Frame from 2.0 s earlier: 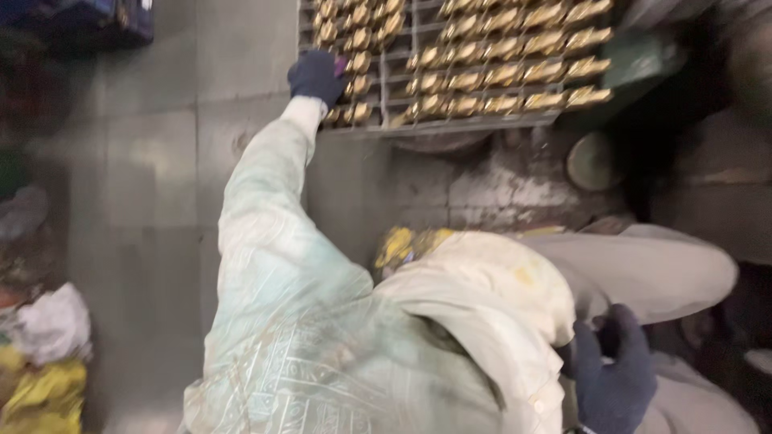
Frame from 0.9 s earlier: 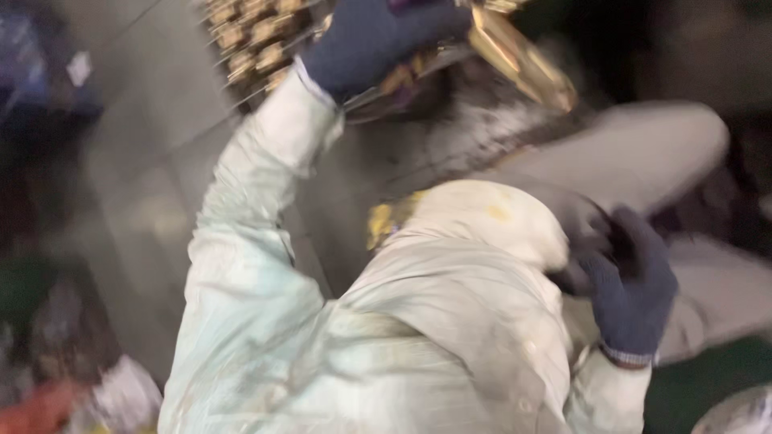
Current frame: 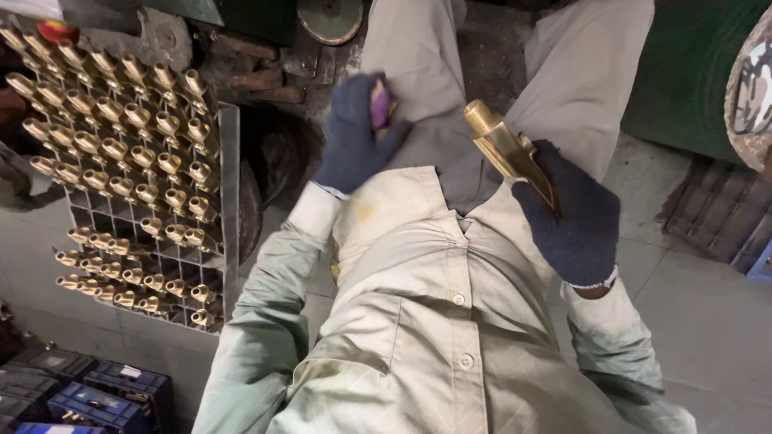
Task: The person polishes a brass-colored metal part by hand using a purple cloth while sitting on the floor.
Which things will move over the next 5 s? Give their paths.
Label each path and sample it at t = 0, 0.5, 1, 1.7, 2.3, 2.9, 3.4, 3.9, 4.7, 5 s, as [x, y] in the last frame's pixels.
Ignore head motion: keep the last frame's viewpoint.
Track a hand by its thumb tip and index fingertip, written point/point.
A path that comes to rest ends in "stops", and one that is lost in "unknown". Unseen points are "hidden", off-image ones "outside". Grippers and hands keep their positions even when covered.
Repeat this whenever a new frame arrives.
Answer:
brass faucet body: [509, 154] [501, 158] [499, 183] [502, 181] [510, 178] [559, 152] [517, 180] [555, 162] [512, 174] [514, 175]
purple and yellow cloth: [380, 108] [391, 110] [420, 166] [425, 166] [434, 166] [462, 202] [448, 153] [441, 147] [476, 164] [478, 165]
left hand: [404, 117]/[381, 71] [401, 114]/[403, 83] [443, 174]/[460, 153] [441, 166]/[458, 150] [452, 151]/[470, 145] [475, 201]/[481, 159] [463, 142]/[474, 124] [459, 136]/[471, 109] [496, 135]/[520, 105] [499, 140]/[522, 100]
right hand: [515, 184]/[541, 145] [514, 183]/[535, 145] [519, 194]/[558, 152] [515, 201]/[552, 147] [525, 201]/[547, 150] [527, 168]/[539, 140] [482, 225]/[494, 172] [504, 226]/[520, 156] [480, 242]/[518, 159] [483, 235]/[518, 168]

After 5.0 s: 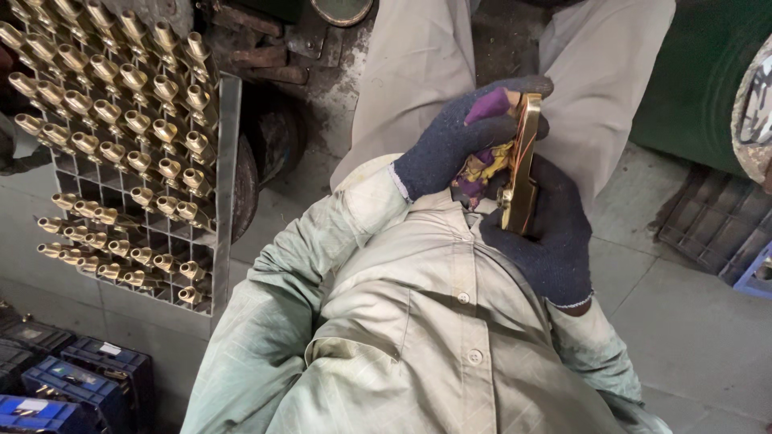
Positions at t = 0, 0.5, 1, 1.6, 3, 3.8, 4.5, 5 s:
brass faucet body: [522, 166] [529, 169] [522, 171] [525, 167] [557, 43] [555, 35] [526, 180] [517, 183]
purple and yellow cloth: [486, 154] [495, 158] [493, 147] [501, 139] [528, 15] [524, 10] [503, 150] [494, 152]
left hand: [510, 128]/[535, 90] [520, 130]/[548, 87] [519, 121]/[549, 74] [523, 101]/[550, 74] outside outside/[556, 6] [524, 110]/[546, 92] [512, 112]/[539, 87]
right hand: [485, 226]/[527, 159] [488, 231]/[532, 163] [482, 263]/[525, 153] [479, 250]/[529, 154] [543, 60]/[554, 17] [553, 37]/[552, 15] [486, 263]/[496, 180] [480, 271]/[497, 178]

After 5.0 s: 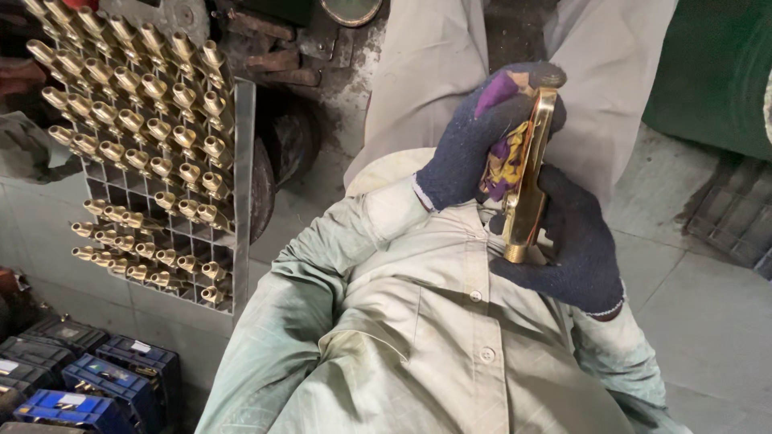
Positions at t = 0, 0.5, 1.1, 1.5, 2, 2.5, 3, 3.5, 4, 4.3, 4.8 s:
brass faucet body: [530, 177] [528, 181] [526, 180] [523, 180] [523, 181] [523, 179] [517, 166] [518, 161] [509, 159] [509, 142] [526, 3]
purple and yellow cloth: [505, 147] [504, 151] [504, 149] [499, 151] [500, 152] [495, 157] [473, 145] [433, 164] [426, 168] [429, 159] [451, 42]
left hand: [523, 105]/[551, 79] [525, 110]/[552, 83] [521, 106]/[549, 82] [520, 105]/[547, 79] [518, 108]/[547, 82] [520, 110]/[543, 83] [502, 113]/[510, 85] [455, 132]/[462, 131] [433, 138]/[446, 121] [437, 120]/[447, 109] outside
right hand: [494, 267]/[509, 172] [491, 269]/[508, 176] [494, 272]/[523, 169] [492, 271]/[530, 168] [493, 272]/[533, 170] [498, 265]/[537, 168] [523, 238]/[567, 162] [564, 191]/[578, 161] [564, 192]/[610, 169] [570, 169]/[592, 161] [588, 28]/[599, 13]

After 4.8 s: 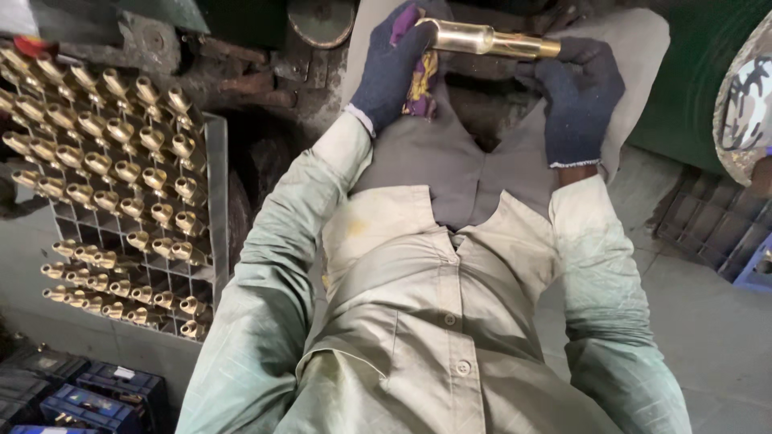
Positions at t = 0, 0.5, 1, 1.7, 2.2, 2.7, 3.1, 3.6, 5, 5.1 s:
brass faucet body: [487, 41] [496, 18] [494, 24] [502, 36] [501, 39] [498, 39] [482, 34] [472, 36] [469, 19] [470, 14]
purple and yellow cloth: [419, 77] [430, 53] [431, 58] [438, 64] [439, 65] [437, 69] [421, 68] [414, 71] [413, 48] [414, 43]
left hand: [430, 27]/[430, 28] outside/[440, 9] [443, 5]/[440, 13] [442, 7]/[450, 15] [444, 10]/[458, 15] [443, 3]/[459, 17] [436, 2]/[453, 16] [430, 2]/[443, 27] outside/[451, 12] outside/[449, 12]
right hand: [547, 65]/[556, 51] [552, 46]/[561, 35] [546, 46]/[552, 38] [552, 50]/[559, 42] [552, 52]/[560, 45] [549, 52]/[553, 47] [536, 40]/[540, 36] [529, 39]/[532, 45] [522, 17]/[518, 21] [522, 4]/[521, 8]

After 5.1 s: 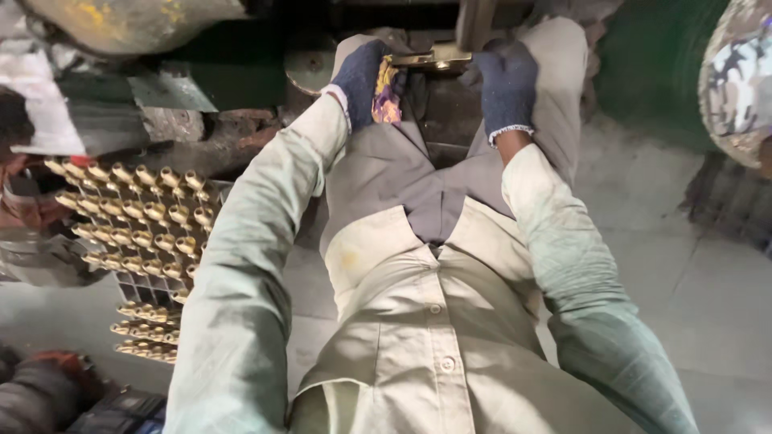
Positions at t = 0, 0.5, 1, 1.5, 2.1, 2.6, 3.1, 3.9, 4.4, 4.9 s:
brass faucet body: [432, 58] [460, 177] [433, 224] [429, 200] [432, 197] [421, 190] [318, 147] [329, 142] [356, 141] [356, 141]
purple and yellow cloth: [386, 92] [398, 231] [411, 273] [407, 265] [410, 260] [400, 262] [347, 225] [348, 211] [374, 209] [370, 207]
reddish-brown polishing compound bar: hidden [757, 174] [757, 174] [757, 174] [757, 174] [757, 174] outside [734, 133] [443, 89] [455, 76]
left hand: [406, 47]/[412, 59] [406, 194]/[419, 191] [432, 282]/[435, 269] [430, 265]/[422, 262] [429, 264]/[438, 245] [423, 262]/[424, 251] [347, 202]/[345, 203] [350, 180]/[351, 171] [377, 182]/[375, 181] [376, 181]/[370, 186]
right hand: [478, 40]/[478, 42] [524, 160]/[526, 152] [444, 183]/[437, 177] [496, 156]/[491, 148] [552, 154]/[543, 151] [719, 143]/[751, 137] outside [744, 131]/[703, 102] [454, 81]/[444, 78] [467, 60]/[451, 67]

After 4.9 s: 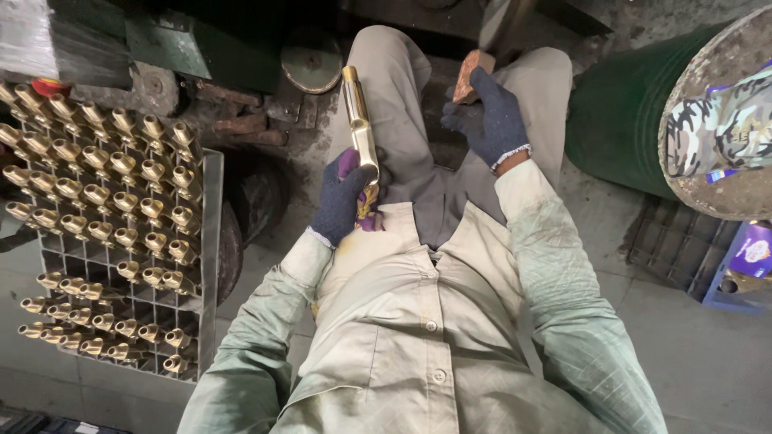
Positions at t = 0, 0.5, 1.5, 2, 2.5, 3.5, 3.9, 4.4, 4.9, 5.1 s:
brass faucet body: [359, 128] [353, 126] [477, 186] [466, 216] [454, 137] [459, 75] [456, 77] [455, 80] [450, 80] [451, 71]
purple and yellow cloth: [363, 197] [359, 202] [420, 235] [390, 250] [387, 167] [402, 100] [400, 102] [398, 107] [398, 104] [398, 98]
reddish-brown polishing compound bar: [473, 76] [589, 83] [655, 157] [698, 205] hidden hidden hidden hidden hidden hidden
left hand: [373, 171]/[366, 176] [365, 173]/[366, 171] [441, 242]/[451, 227] [414, 250]/[440, 219] [405, 143]/[397, 148] [423, 65]/[414, 68] [421, 65]/[412, 72] [411, 71]/[401, 79] [411, 67]/[408, 74] [415, 53]/[415, 60]
right hand: [479, 70]/[459, 77] [596, 101]/[578, 81] [704, 169]/[701, 165] [519, 188]/[515, 166] [509, 136]/[507, 123] [502, 80]/[499, 78] [497, 81]/[497, 77] [497, 84]/[499, 77] [493, 82]/[493, 74] [492, 69]/[490, 66]

